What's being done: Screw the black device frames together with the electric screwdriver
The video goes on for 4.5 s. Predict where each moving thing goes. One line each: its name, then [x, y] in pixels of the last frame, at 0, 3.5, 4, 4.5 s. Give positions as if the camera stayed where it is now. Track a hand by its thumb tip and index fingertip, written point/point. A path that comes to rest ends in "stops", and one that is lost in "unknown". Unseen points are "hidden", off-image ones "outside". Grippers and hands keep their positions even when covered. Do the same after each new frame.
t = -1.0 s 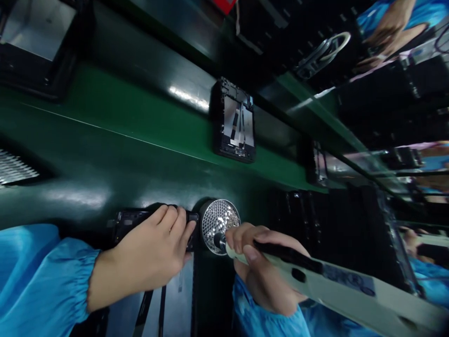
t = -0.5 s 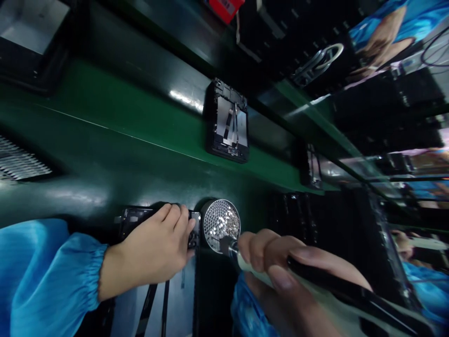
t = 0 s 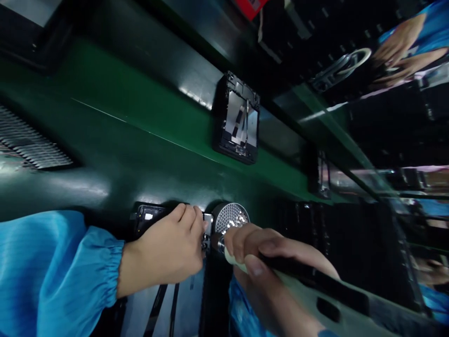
white electric screwdriver: [344, 307] hidden outside outside
black plastic cover strip: hidden outside [156, 182] [174, 182]
left hand: [204, 246]/[204, 224] [64, 163]/[54, 141] [171, 193]/[163, 179] [209, 197]/[205, 192]

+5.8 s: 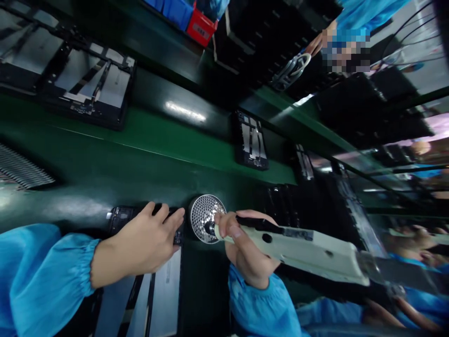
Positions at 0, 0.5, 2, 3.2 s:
white electric screwdriver: [298, 248] [282, 242] [239, 220] [267, 252]
left hand: [177, 247]/[177, 227] [177, 246]/[179, 218] [177, 238]/[178, 217] [170, 245]/[176, 214]
right hand: [234, 227]/[242, 216] [224, 224]/[231, 216] [200, 212]/[203, 201] [226, 235]/[235, 219]

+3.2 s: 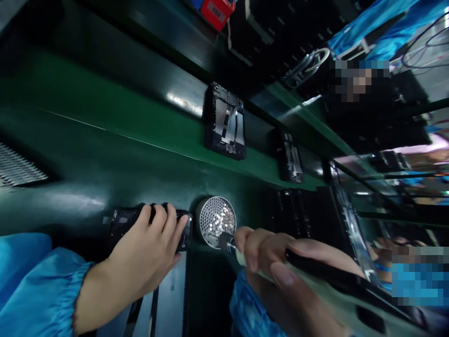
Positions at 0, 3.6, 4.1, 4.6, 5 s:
white electric screwdriver: [340, 300] hidden outside [375, 273] [348, 248]
black device frame with silver panel: hidden hidden [120, 230] [139, 264] [139, 264]

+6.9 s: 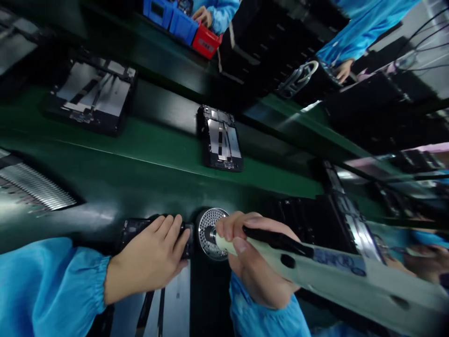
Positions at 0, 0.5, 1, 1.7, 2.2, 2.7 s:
white electric screwdriver: [330, 272] [256, 240] [273, 243] [290, 275] [291, 278] [247, 277]
right hand: [234, 236]/[250, 223] [211, 225]/[216, 212] [222, 226]/[230, 217] [230, 248]/[240, 240] [233, 251]/[244, 243] [199, 250]/[203, 240]

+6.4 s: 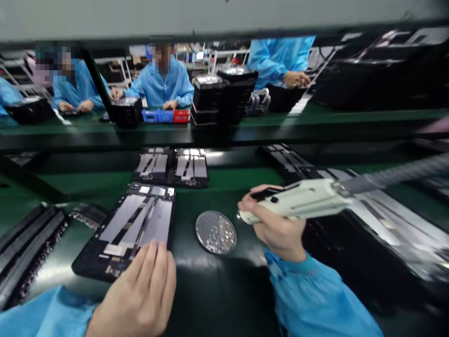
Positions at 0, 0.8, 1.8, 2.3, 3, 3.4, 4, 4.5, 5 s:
white electric screwdriver: hidden [235, 213] [246, 211] [238, 207] [185, 202] [179, 206] [180, 208] [194, 205] [213, 214]
black device frame with silver panel: [132, 229] [158, 267] [158, 267] [158, 267] [162, 273] stops
black plastic cover strip: hidden hidden [163, 216] [163, 216] [164, 237] [164, 237] [165, 238] [163, 238] [162, 235]

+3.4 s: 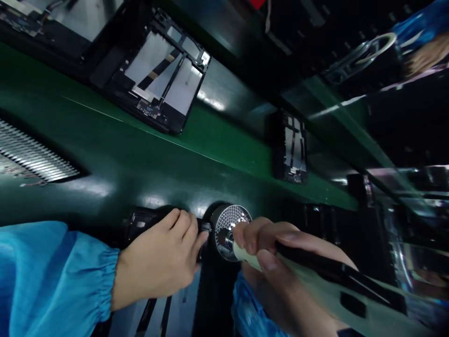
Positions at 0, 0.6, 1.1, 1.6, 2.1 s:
white electric screwdriver: [344, 295] [333, 294] outside outside outside
left hand: [203, 259]/[207, 229] [204, 259]/[207, 229] [202, 263]/[206, 231] [202, 262]/[210, 238] [200, 260]/[204, 222]
right hand: [256, 249]/[282, 241] [248, 246]/[274, 248] [284, 260]/[334, 260] [283, 265]/[318, 268] [294, 278]/[341, 281]

